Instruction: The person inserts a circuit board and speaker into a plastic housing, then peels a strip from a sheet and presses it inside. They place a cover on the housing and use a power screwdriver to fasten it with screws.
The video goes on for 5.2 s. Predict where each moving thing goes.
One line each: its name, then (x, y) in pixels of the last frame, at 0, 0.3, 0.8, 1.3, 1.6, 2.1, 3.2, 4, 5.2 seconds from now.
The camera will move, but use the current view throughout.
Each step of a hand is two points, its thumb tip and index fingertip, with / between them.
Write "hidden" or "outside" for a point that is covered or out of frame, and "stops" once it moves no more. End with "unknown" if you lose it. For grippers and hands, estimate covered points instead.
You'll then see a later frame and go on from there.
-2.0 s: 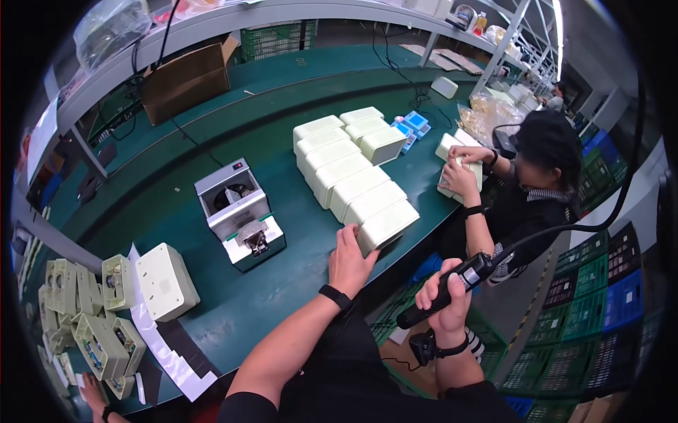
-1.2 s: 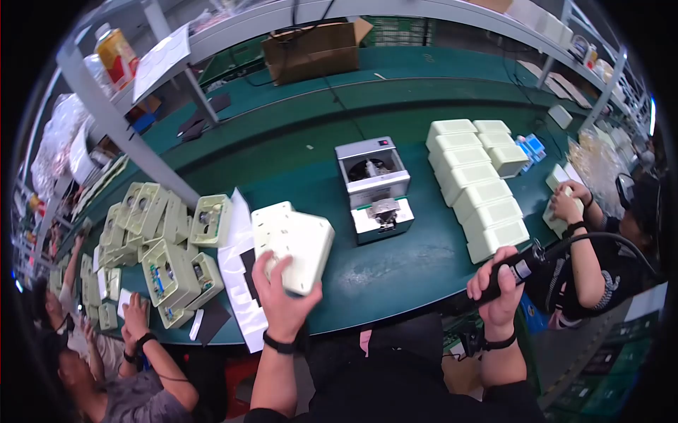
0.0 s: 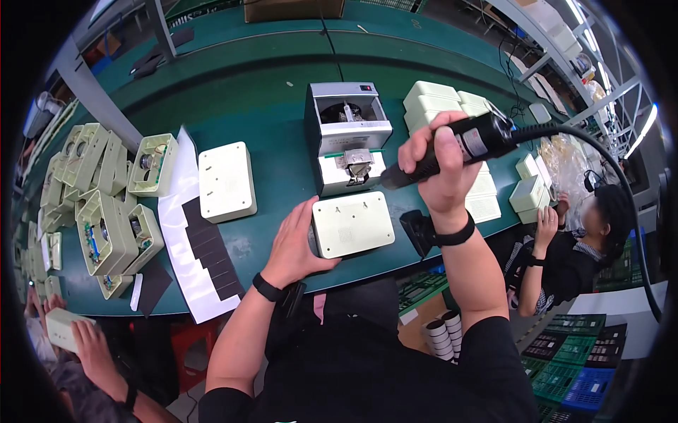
black power screwdriver: (447, 151) (415, 119) (451, 158) (427, 166) (432, 156) (408, 145) (386, 164) (432, 134) (416, 180)
right hand: (439, 128)/(432, 120) (399, 97)/(398, 97) (441, 138)/(437, 134) (413, 152)/(414, 149) (418, 135)/(418, 133) (386, 124)/(385, 119) (363, 158)/(366, 142) (418, 114)/(415, 109) (401, 167)/(405, 162)

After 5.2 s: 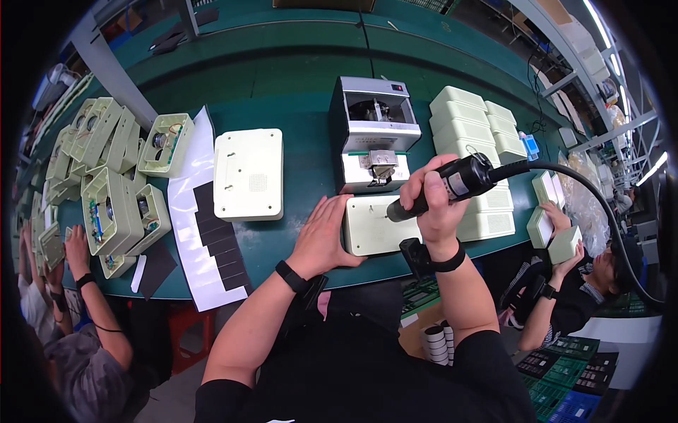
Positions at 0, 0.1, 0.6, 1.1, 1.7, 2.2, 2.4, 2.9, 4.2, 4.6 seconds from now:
black power screwdriver: (441, 187) (437, 188) (453, 131) (434, 237) (407, 231) (478, 161) (450, 131) (504, 227) (529, 204) (399, 236)
cream plastic housing with cover: (381, 225) (381, 226) (383, 225) (383, 224) (380, 224) (384, 226) (383, 225) (381, 224) (388, 226) (435, 223)
right hand: (427, 173)/(430, 167) (421, 174)/(424, 168) (446, 108)/(444, 107) (421, 242)/(420, 204) (383, 236)/(390, 209) (472, 139)/(465, 127) (445, 105)/(443, 103) (510, 213)/(500, 198) (549, 177)/(523, 169) (429, 218)/(400, 205)

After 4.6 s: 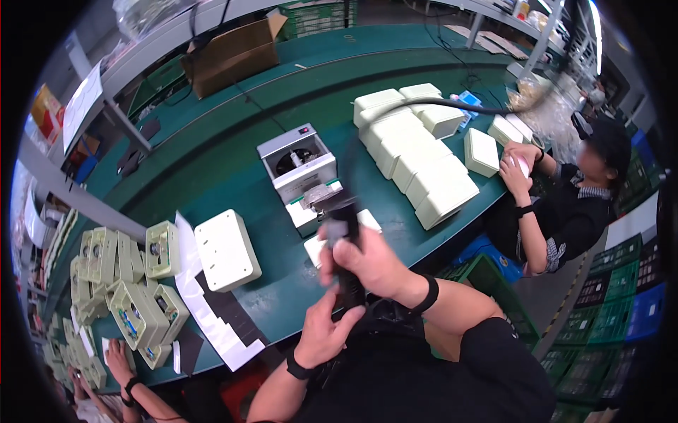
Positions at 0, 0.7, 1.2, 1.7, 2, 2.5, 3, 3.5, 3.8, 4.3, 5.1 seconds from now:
black power screwdriver: (345, 252) (246, 287) (260, 297) (344, 251) (379, 232) (390, 170) (347, 156) (357, 185) (357, 187) (336, 149) (305, 204)
cream plastic housing with cover: (360, 228) (417, 166) (443, 139) (488, 172) stops
cream plastic housing with cover: (226, 250) (226, 250) (226, 250) (226, 250) (226, 250) (332, 281) (333, 261) (334, 262) (334, 261) (347, 249) (342, 253)
left hand: (353, 308)/(347, 289) (278, 334)/(282, 322) (291, 339)/(296, 332) (344, 310)/(345, 299) (261, 265)/(225, 256) (329, 317)/(325, 286) (334, 295)/(289, 251) (336, 296)/(293, 253) (335, 296)/(293, 253) (344, 283)/(309, 238) (345, 282)/(310, 237)
right hand: (344, 229)/(330, 228) (433, 180)/(434, 145) (461, 151)/(451, 131) (373, 231)/(364, 190) (359, 225)/(363, 214) (367, 152)/(371, 147) (321, 143)/(326, 142) (332, 181)/(338, 175) (329, 186)/(337, 182) (312, 142)/(317, 143) (279, 213)/(285, 204)

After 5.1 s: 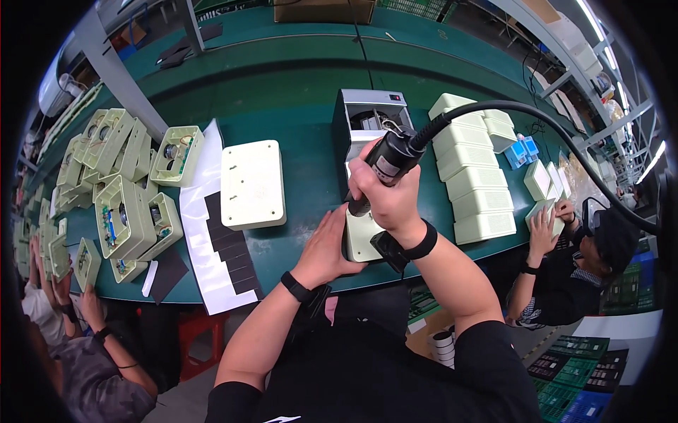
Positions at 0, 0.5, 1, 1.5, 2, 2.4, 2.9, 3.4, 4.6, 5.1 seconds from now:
black power screwdriver: (383, 171) (409, 168) (450, 159) (446, 183) (480, 212) (501, 244) (504, 259) (470, 199) (454, 142) (435, 220)
left hand: (364, 262)/(349, 203) (363, 262)/(348, 203) (363, 257)/(345, 197) (363, 257)/(347, 198) (372, 255)/(373, 230) (370, 247)/(374, 246) (364, 247)/(375, 255) (370, 259)/(353, 201) stops
right hand: (351, 168)/(361, 162) (378, 152)/(383, 150) (431, 135)/(432, 136) (427, 165)/(431, 163) (494, 192)/(474, 183) (532, 234)/(507, 215) (539, 262)/(517, 230) (455, 182)/(456, 175) (441, 118)/(442, 118) (409, 214)/(415, 197)

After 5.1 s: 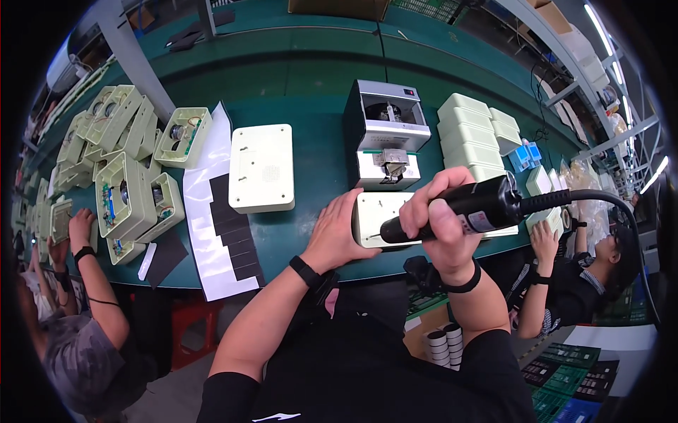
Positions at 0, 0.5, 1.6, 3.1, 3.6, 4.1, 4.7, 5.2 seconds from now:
black power screwdriver: (451, 211) (418, 225) (507, 214) (486, 216) (530, 200) (336, 206) (293, 216) (326, 216)
cream plastic housing with cover: (390, 220) (390, 221) (389, 221) (391, 221) (392, 231) (387, 231) (491, 167) (502, 161)
left hand: (374, 251)/(360, 189) (376, 250)/(361, 191) (371, 251)/(358, 191) (372, 252)/(357, 190) (368, 216)/(350, 199) (338, 279)/(339, 265) (298, 275)/(299, 272) (330, 272)/(327, 264)
right hand: (426, 204)/(432, 188) (384, 222)/(399, 209) (503, 194)/(500, 192) (477, 201)/(479, 194) (547, 172)/(526, 168) (365, 233)/(391, 180) (480, 189)/(502, 157) (504, 167)/(505, 150)

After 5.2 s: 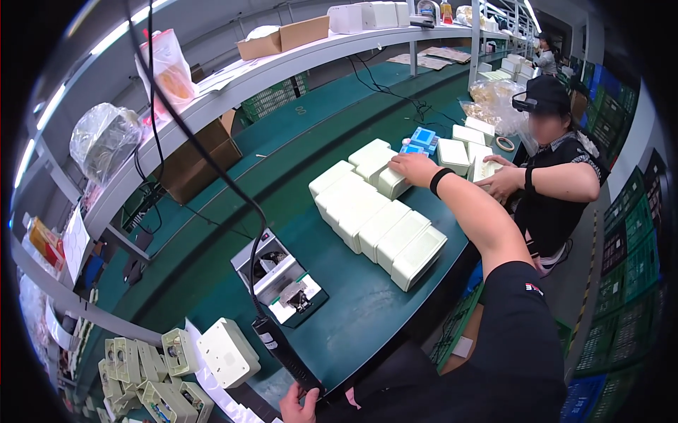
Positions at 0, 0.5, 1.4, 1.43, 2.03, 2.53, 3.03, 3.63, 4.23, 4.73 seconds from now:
black power screwdriver: (286, 356) (294, 349) (315, 355) (315, 355) (310, 349) (312, 356) (319, 355) (349, 337) (363, 290) (319, 251)
cream plastic housing with cover: (227, 352) (227, 352) (227, 352) (227, 352) (227, 352) (227, 352) (227, 352) (227, 352) (247, 366) (320, 347)
row of three cream plastic housings: (403, 243) (410, 242) (409, 239) (411, 237) (432, 202) (434, 201) (429, 195) (395, 225) stops
left hand: (315, 389)/(314, 384) (317, 384)/(319, 377) (337, 388)/(340, 383) (336, 388)/(339, 383) (331, 385)/(334, 378) (338, 393)/(341, 387) (338, 396)/(342, 388) (346, 381)/(332, 371) (278, 384)/(240, 377) (328, 377)/(287, 343)
right hand: (405, 181)/(392, 168) (347, 248)/(349, 211) (386, 269)/(374, 237) (387, 266)/(375, 235) (415, 214)/(402, 189) (418, 215)/(407, 192) (439, 233)/(452, 219) (338, 337)/(332, 320) (344, 293)/(344, 276) (293, 242)/(295, 239)

